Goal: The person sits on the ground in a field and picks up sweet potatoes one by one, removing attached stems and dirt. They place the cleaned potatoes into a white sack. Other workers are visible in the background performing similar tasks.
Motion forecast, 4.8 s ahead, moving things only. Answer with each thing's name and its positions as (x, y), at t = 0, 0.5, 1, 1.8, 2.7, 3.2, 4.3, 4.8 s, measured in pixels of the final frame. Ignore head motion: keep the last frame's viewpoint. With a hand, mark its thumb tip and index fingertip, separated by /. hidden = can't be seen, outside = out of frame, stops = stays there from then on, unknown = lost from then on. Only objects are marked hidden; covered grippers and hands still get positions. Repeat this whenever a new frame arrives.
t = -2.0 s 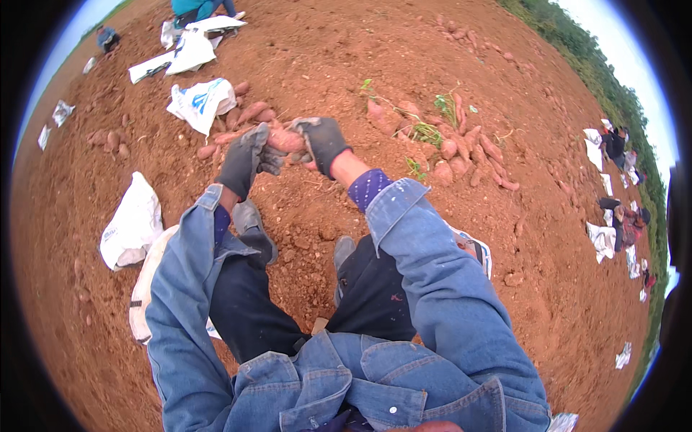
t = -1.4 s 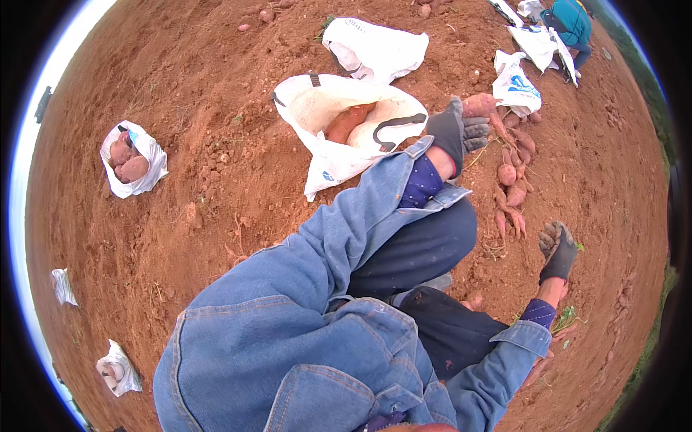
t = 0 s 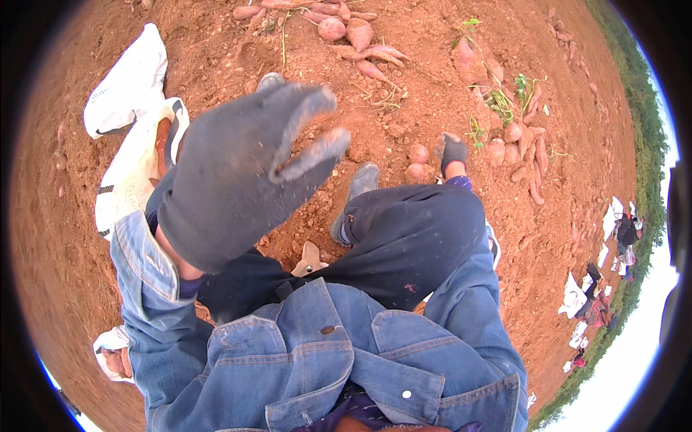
plump oval sweet potato: (418, 153) (419, 156) (412, 164) (416, 11) (393, 28) (387, 25) (405, 5) (383, 12)
left hand: (330, 144)/(340, 94) (319, 228)/(321, 185) (324, 229)/(325, 183) (405, 55)/(382, 3) (397, 63)/(386, 35) (383, 54)/(381, 10) outside outside
right hand: (445, 133)/(441, 133) (410, 166)/(435, 160) (407, 161)/(420, 161) (426, 3)/(421, 3) (390, 36)/(406, 23) (397, 6)/(388, 13) (386, 21)/outside (370, 12)/outside

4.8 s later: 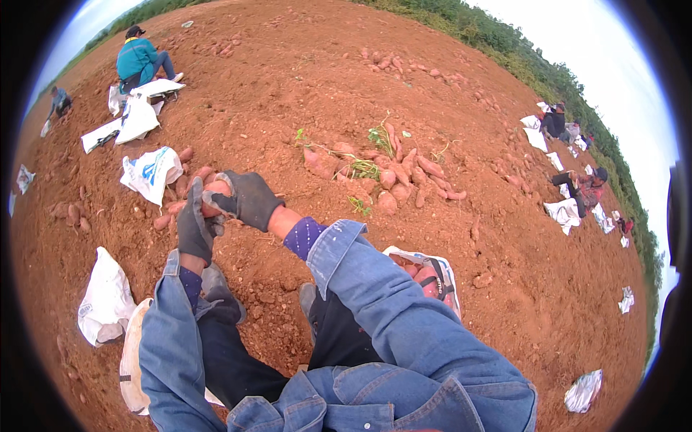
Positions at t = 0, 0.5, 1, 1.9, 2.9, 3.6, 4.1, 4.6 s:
plump oval sweet potato: (215, 195) (215, 202) (218, 201) (216, 202) (234, 208) (230, 192) (233, 195) (208, 187)
left hand: (198, 181)/(213, 176) (201, 191)/(203, 189) (214, 194)/(205, 186) (234, 220)/(213, 194) (245, 227)/(221, 189) (228, 201)/(213, 177) (218, 196)/(221, 183) (177, 188)/(199, 173)
right hand: (210, 200)/(221, 179) (216, 179)/(214, 187) (221, 172)/(219, 179) (217, 207)/(217, 203) (233, 186)/(230, 187) (238, 170)/(230, 177) (237, 163)/(234, 154) (222, 177)/(215, 155)

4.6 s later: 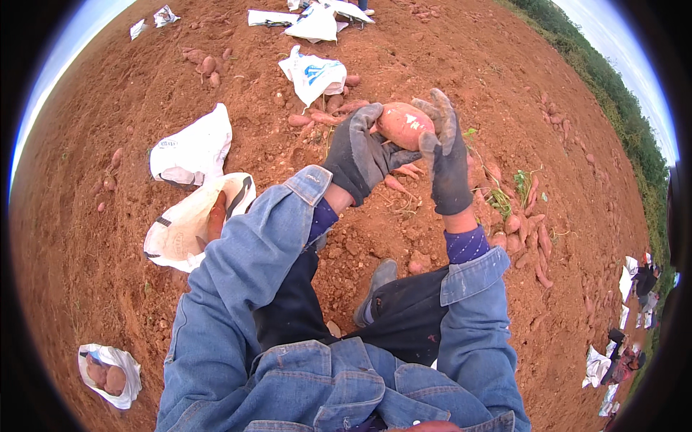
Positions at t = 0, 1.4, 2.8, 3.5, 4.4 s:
plump oval sweet potato: (405, 125) (228, 180) hidden hidden hidden
large pink sweet potato: (419, 264) (419, 264) (419, 264) (407, 249) (416, 155)
left hand: (374, 104)/(399, 107) (241, 190)/(217, 182) (374, 257)/(376, 236) (378, 253)/(377, 243) (429, 191)/(414, 124)
right hand: (432, 129)/(428, 103) (460, 144)/(456, 144) (428, 246)/(442, 246) (406, 242)/(413, 245) (423, 137)/(419, 133)

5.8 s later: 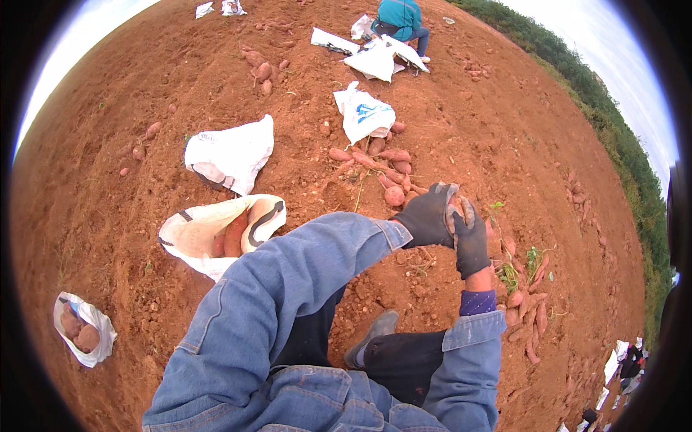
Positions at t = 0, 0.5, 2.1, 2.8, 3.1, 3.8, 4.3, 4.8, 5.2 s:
large pink sweet potato: (456, 211) (458, 216) (459, 218) (480, 234) (485, 236) (488, 238) (488, 231) (495, 242) (496, 245)
left hand: (456, 240)/(454, 189) (455, 238)/(455, 181) (453, 250)/(448, 177) (447, 257)/(447, 188) (446, 251)/(442, 209) (448, 246)/(438, 227) (441, 250)/(433, 220) (445, 255)/(435, 244) (446, 256)/(442, 246)
right hand: (450, 212)/(453, 200) (468, 207)/(464, 199) (463, 205)/(457, 188) (459, 196)/(443, 202) (445, 201)/(445, 210) (453, 197)/(447, 211) (460, 194)/(456, 203) (450, 199)/(447, 218) (468, 196)/(454, 215)

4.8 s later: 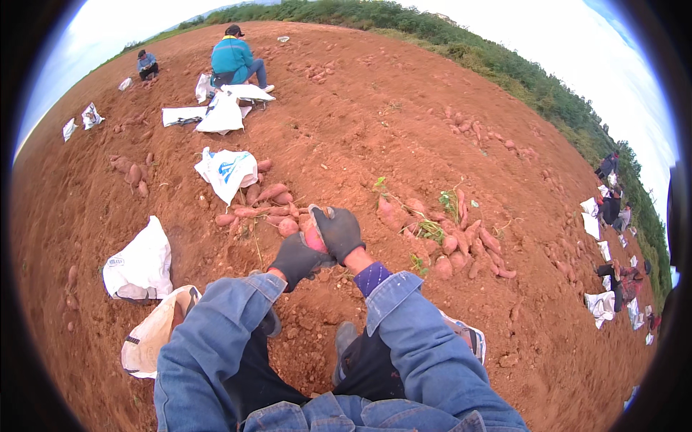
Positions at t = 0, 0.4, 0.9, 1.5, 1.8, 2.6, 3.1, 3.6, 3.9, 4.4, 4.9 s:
large pink sweet potato: (315, 234) (319, 234) (307, 209) (306, 207) (306, 221) (297, 224) (297, 220) (294, 227) (288, 230) (272, 218) (266, 219)
left hand: (336, 257)/(325, 252) (334, 258)/(329, 251) (288, 188)/(316, 189) (314, 199)/(306, 199) (319, 244)/(307, 204) (286, 197)/(294, 187) (275, 188)/(286, 186) (279, 195)/(288, 184) (278, 192)/(290, 188) (253, 197)/(252, 186) (247, 203)/(250, 189)
right hand: (313, 208)/(323, 224) (324, 197)/(327, 218) (326, 198)/(317, 196) (302, 231)/(321, 204) (296, 237)/(313, 210) (309, 208)/(311, 209) (302, 220)/(302, 209) (304, 209)/(299, 213) (283, 228)/(287, 225) (285, 218)/(286, 223) (290, 212)/(291, 219)

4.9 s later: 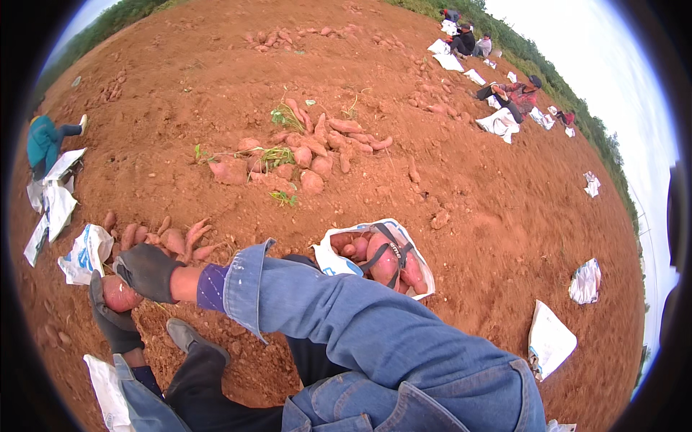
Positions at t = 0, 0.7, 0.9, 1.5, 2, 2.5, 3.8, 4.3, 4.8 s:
large pink sweet potato: (121, 291) (125, 282) (125, 274) (138, 395) hidden hidden hidden hidden hidden
left hand: (102, 289)/(96, 272) (103, 279)/(115, 270) (116, 280)/(121, 268) (145, 386)/(131, 393) outside outside outside outside outside
right hand: (123, 272)/(131, 275) (126, 244)/(134, 250) (129, 225)/(133, 237) (124, 202)/(128, 207) (120, 208)/(125, 213) (105, 319)/(114, 317) (197, 418)/(198, 405) (188, 431)/(189, 416) outside/(198, 428)

